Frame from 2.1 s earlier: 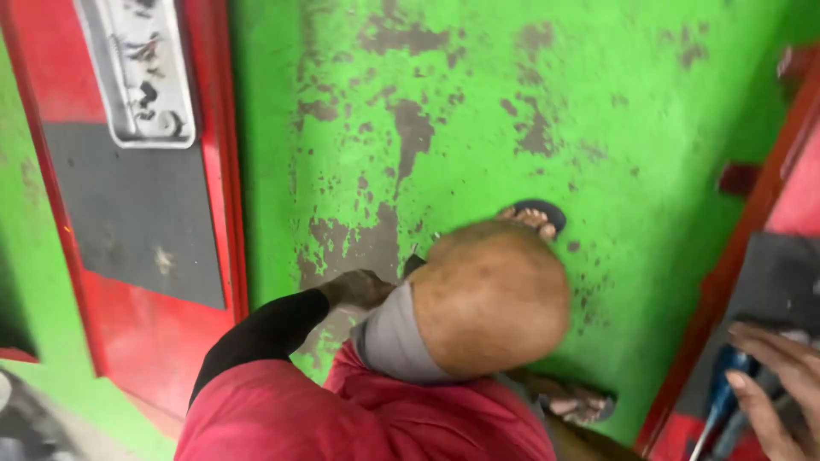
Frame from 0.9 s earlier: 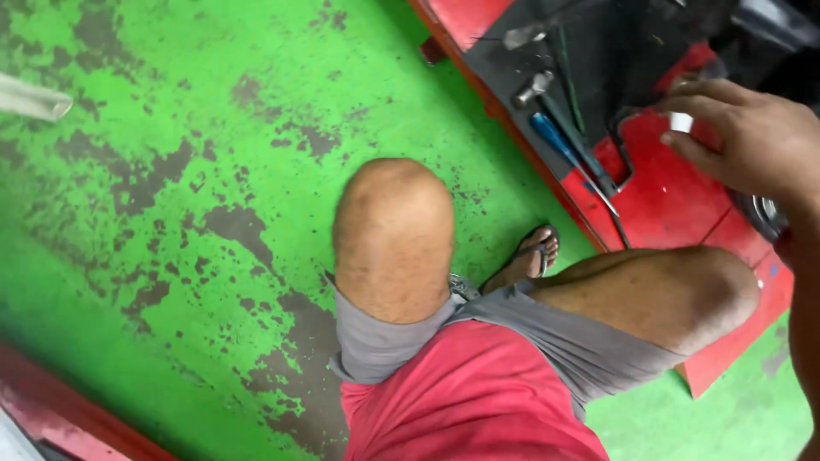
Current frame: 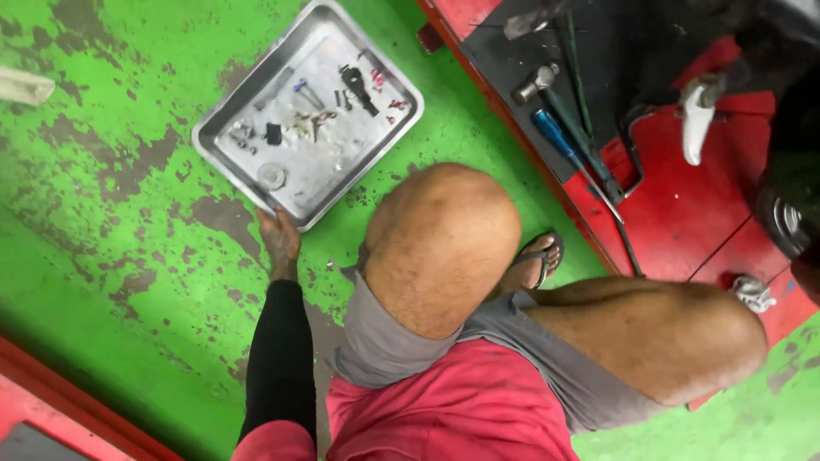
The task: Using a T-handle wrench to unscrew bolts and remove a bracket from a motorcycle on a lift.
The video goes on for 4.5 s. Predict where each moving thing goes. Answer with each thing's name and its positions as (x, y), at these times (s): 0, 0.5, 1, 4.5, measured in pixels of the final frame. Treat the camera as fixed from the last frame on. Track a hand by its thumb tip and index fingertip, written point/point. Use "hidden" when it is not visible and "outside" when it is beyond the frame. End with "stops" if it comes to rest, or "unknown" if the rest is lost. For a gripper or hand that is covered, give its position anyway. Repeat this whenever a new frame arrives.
metal parts tray: (309, 115) (408, 122) stops
small black metal bracket: (357, 88) (357, 88) (357, 88) (801, 238)
left hand: (286, 207)/(269, 199) (245, 188)/(234, 184) (322, 145)/(318, 163) (582, 136)/(590, 134)

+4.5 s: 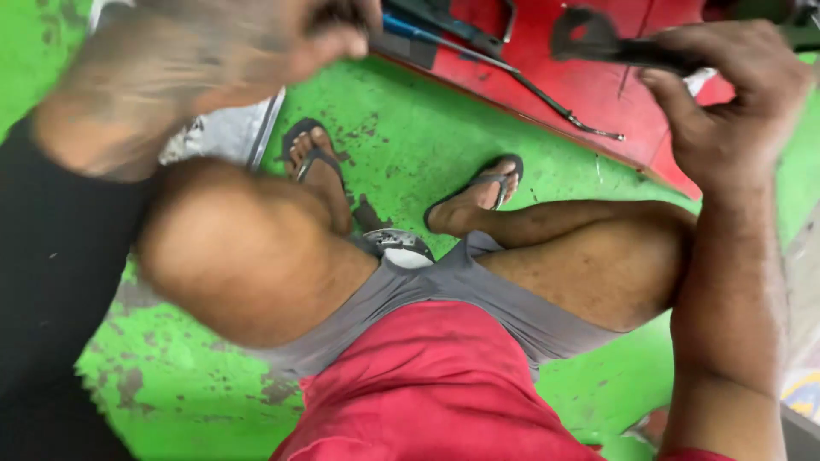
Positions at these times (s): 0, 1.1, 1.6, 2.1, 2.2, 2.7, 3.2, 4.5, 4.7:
small black metal bracket: (615, 45) (610, 87) (544, 63) (568, 67) stops
long brake cable: (532, 87) (532, 87) (532, 87) (532, 87) (532, 87) (519, 96) (525, 68) (536, 30) (534, 29)
left hand: (345, 51)/(351, 44) (604, 102)/(606, 58) (558, 77)/(556, 54) (548, 57)/(526, 57) (541, 59)/(541, 50) (550, 84)/(552, 78) (657, 125)/(671, 93) (448, 40)/(448, 35) (464, 40)/(464, 17)
right hand: (631, 67)/(655, 43) (658, 107)/(662, 84) unknown

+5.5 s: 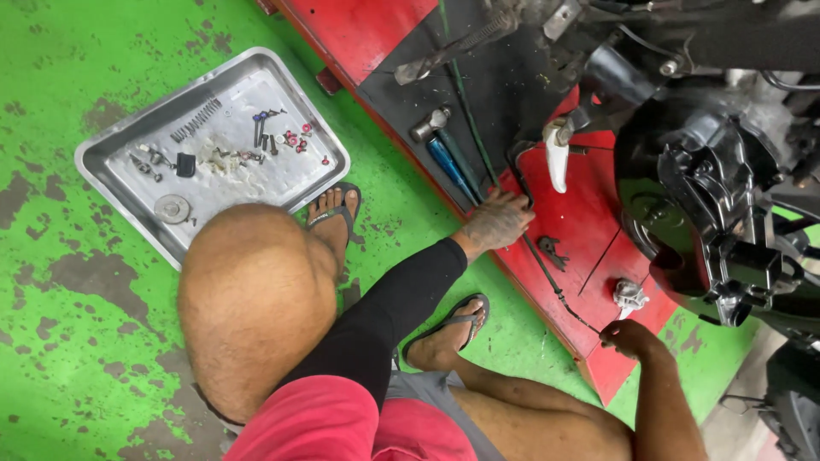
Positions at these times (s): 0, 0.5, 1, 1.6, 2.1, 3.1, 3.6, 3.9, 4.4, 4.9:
long brake cable: (525, 237) (530, 240) (527, 237) (521, 238) (521, 240) (519, 244) (535, 243) (543, 258) (524, 256) (510, 253)
left hand: (531, 226)/(528, 219) (536, 227)/(534, 218) (516, 227)/(516, 220) (521, 241)/(518, 235) (520, 243)/(520, 237) (519, 248)/(517, 247) (602, 329)/(624, 299) (641, 341)/(634, 338) (616, 338)/(611, 337) (600, 327)/(604, 323)
right hand: (604, 340)/(599, 339) (604, 329)/(603, 332) (603, 341)/(603, 342) (600, 339)/(590, 342) (596, 336)/(592, 341) (603, 331)/(620, 334) (639, 345)/(650, 343) (687, 341)/(670, 343) (655, 335)/(638, 352) (651, 349)/(651, 347)

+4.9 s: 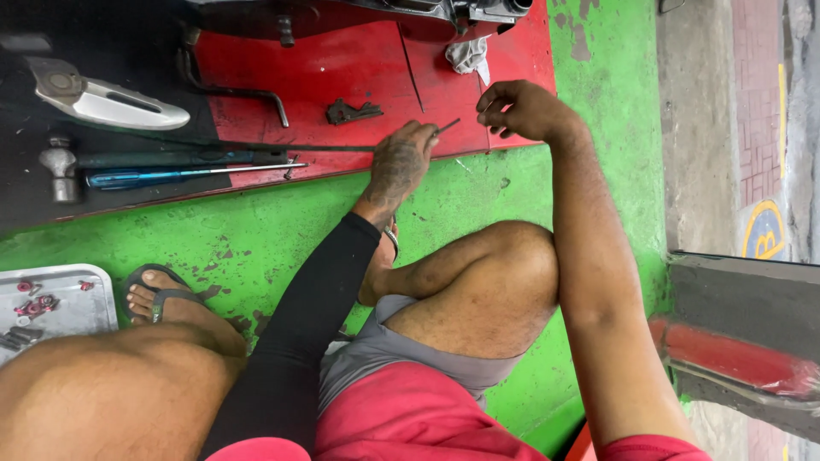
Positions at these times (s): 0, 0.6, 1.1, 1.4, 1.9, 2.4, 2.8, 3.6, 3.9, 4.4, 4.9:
long brake cable: (327, 149) (258, 120) stops
left hand: (436, 139)/(438, 130) (406, 123)/(404, 115) (337, 146)/(325, 128) (383, 150)/(361, 107) (241, 128)/outside unknown
right hand: (479, 119)/(481, 115) (405, 120)/(403, 108) (379, 127)/(369, 102) (360, 94)/(360, 93) (448, 209)/(382, 107) (30, 239)/outside (23, 218)/(26, 184) outside outside outside outside

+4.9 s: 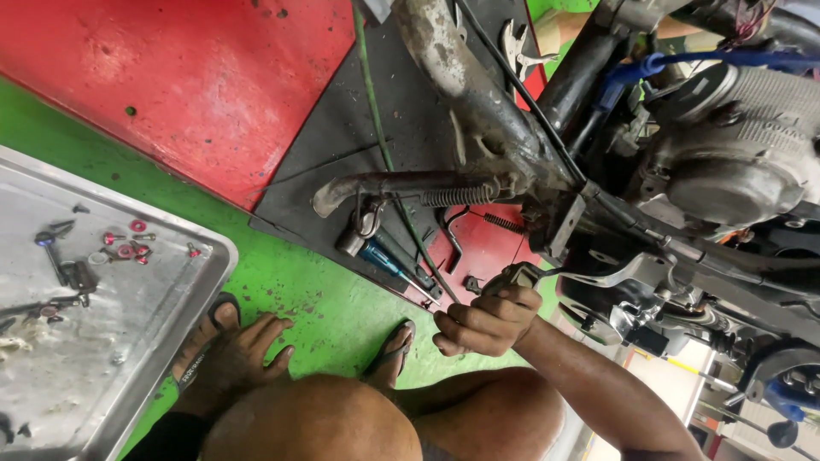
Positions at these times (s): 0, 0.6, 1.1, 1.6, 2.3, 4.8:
right hand: (439, 340)/(438, 316) (444, 334)/(441, 314) (447, 339)/(445, 309) (455, 334)/(450, 307) (458, 332)/(451, 309) (471, 322)/(474, 310)

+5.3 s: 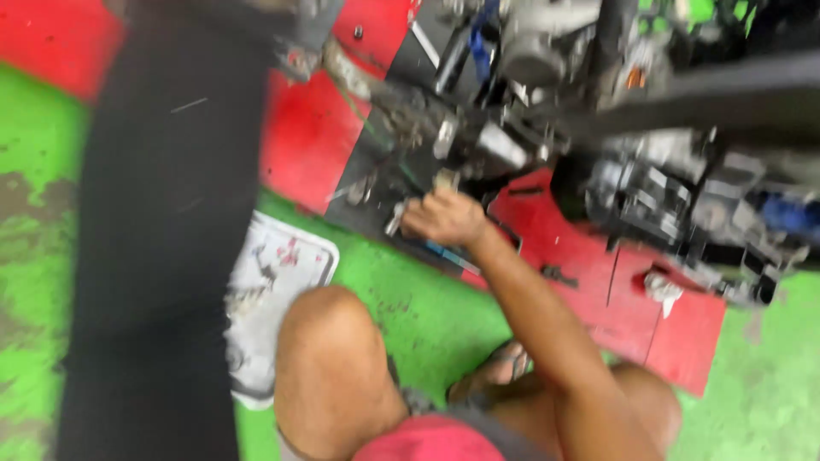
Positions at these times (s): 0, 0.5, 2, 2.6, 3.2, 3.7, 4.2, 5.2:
T-handle socket wrench: hidden (378, 320) (424, 245) (431, 236) (431, 251) (433, 247) (434, 241) (430, 254)
right hand: (401, 219)/(409, 217) (411, 329)/(419, 268) (435, 218)/(411, 235) (438, 245)/(433, 237) (433, 223)/(420, 234) (433, 218)/(422, 235) (427, 213)/(421, 231) (426, 214)/(419, 228)

